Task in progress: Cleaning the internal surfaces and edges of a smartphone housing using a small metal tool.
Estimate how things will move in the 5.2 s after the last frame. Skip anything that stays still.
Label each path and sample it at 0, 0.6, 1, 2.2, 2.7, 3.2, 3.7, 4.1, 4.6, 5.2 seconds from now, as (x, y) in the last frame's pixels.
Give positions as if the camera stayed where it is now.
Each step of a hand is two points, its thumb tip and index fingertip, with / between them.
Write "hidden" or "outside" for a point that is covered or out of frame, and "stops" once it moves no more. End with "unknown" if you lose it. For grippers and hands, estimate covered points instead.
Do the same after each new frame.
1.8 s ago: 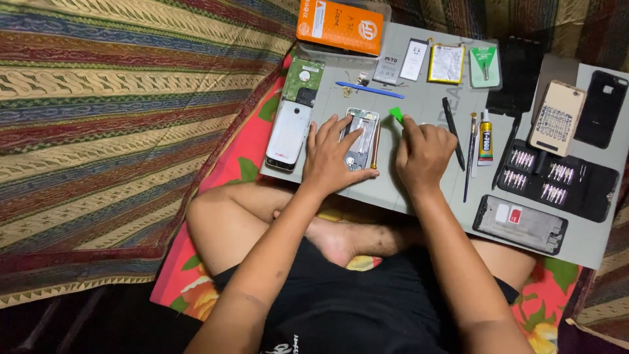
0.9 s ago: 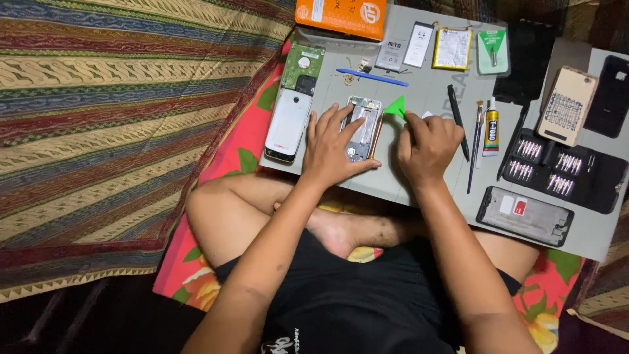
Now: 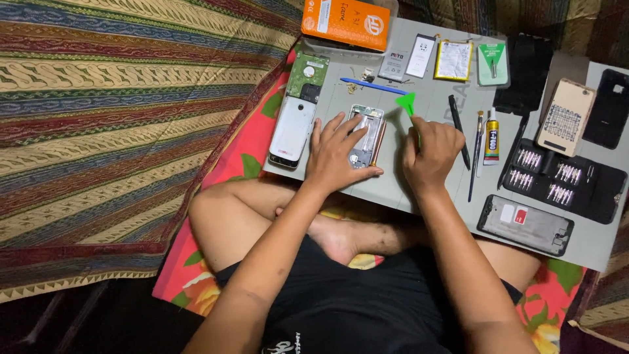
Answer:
green plastic pry tool: (412, 115) (422, 112) (420, 117) (428, 99) (428, 96) (420, 102) (423, 106) (413, 118) (399, 126) (406, 119)
right hand: (417, 127)/(411, 116) (420, 133)/(417, 103) (408, 122)/(417, 110) (401, 125)/(424, 105) (412, 123)/(421, 107) (415, 124)/(414, 112) (418, 124)/(419, 113) (407, 125)/(414, 120) (396, 129)/(400, 123) (404, 124)/(408, 120)

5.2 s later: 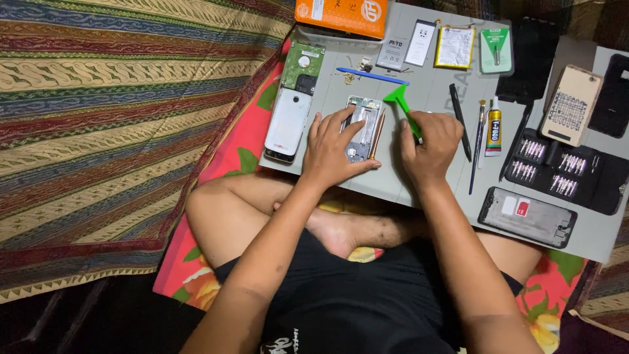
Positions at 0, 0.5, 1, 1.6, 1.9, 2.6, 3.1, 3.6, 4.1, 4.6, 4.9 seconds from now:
green plastic pry tool: (407, 112) (492, 97) (410, 117) (412, 129) (419, 122) (407, 103) (395, 97) (394, 95) (403, 117) stops
left hand: (381, 164)/(364, 123) (380, 168)/(363, 126) (381, 167)/(364, 125) (379, 163)/(365, 124) (382, 164)/(365, 124) (383, 165)/(370, 123) (382, 165)/(369, 123) (382, 165)/(369, 123) (379, 162)/(371, 128) (364, 161)/(372, 138) (360, 161)/(371, 139)
right hand: (405, 117)/(408, 113) (491, 114)/(500, 109) (418, 133)/(401, 145) (423, 137)/(389, 153) (421, 137)/(392, 141) (411, 109)/(414, 103) (412, 105)/(400, 99) (412, 105)/(400, 98) (405, 129)/(404, 123) (384, 135)/(380, 131) (378, 136)/(375, 134)

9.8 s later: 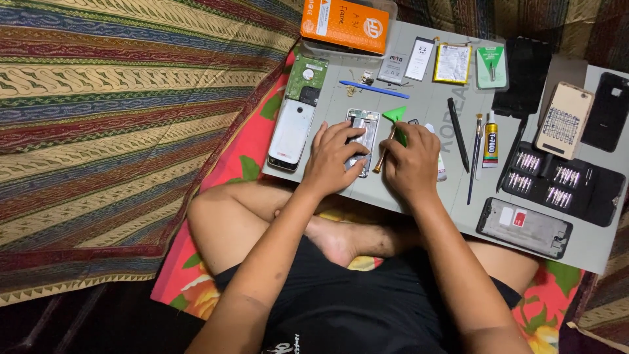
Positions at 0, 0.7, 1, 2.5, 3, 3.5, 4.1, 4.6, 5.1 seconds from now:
left hand: (365, 161)/(364, 155) (365, 162)/(363, 155) (362, 158)/(363, 154) (351, 138)/(352, 139) (356, 141)/(356, 141) (362, 151)/(361, 151) stops

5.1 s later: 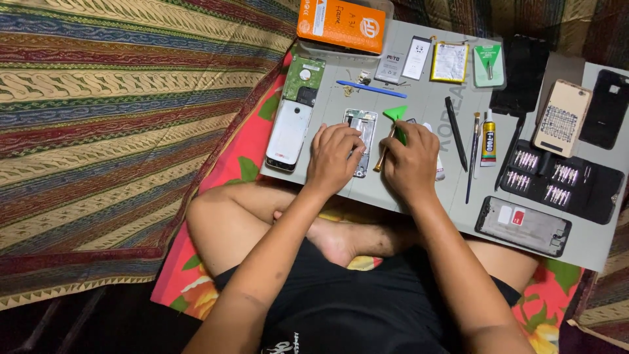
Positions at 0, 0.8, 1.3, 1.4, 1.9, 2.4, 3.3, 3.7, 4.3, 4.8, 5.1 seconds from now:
right hand: (390, 142)/(383, 145) (390, 143)/(384, 145) (389, 142)/(383, 144) (388, 142)/(382, 144) (397, 139)/(401, 125) (413, 135)/(411, 126) (401, 139)/(397, 137) (398, 139)/(397, 136) (397, 139)/(396, 136) (398, 138)/(397, 136) (416, 142)/(407, 132)

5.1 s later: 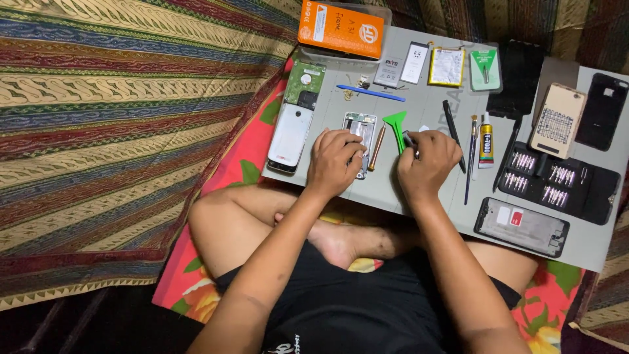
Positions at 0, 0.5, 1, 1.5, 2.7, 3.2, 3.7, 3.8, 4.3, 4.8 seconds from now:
right hand: (415, 146)/(407, 135) (408, 144)/(402, 137) (402, 141)/(401, 136) (401, 142)/(401, 138) (400, 142)/(400, 138) (404, 142)/(404, 138) (401, 142)/(401, 139) stops

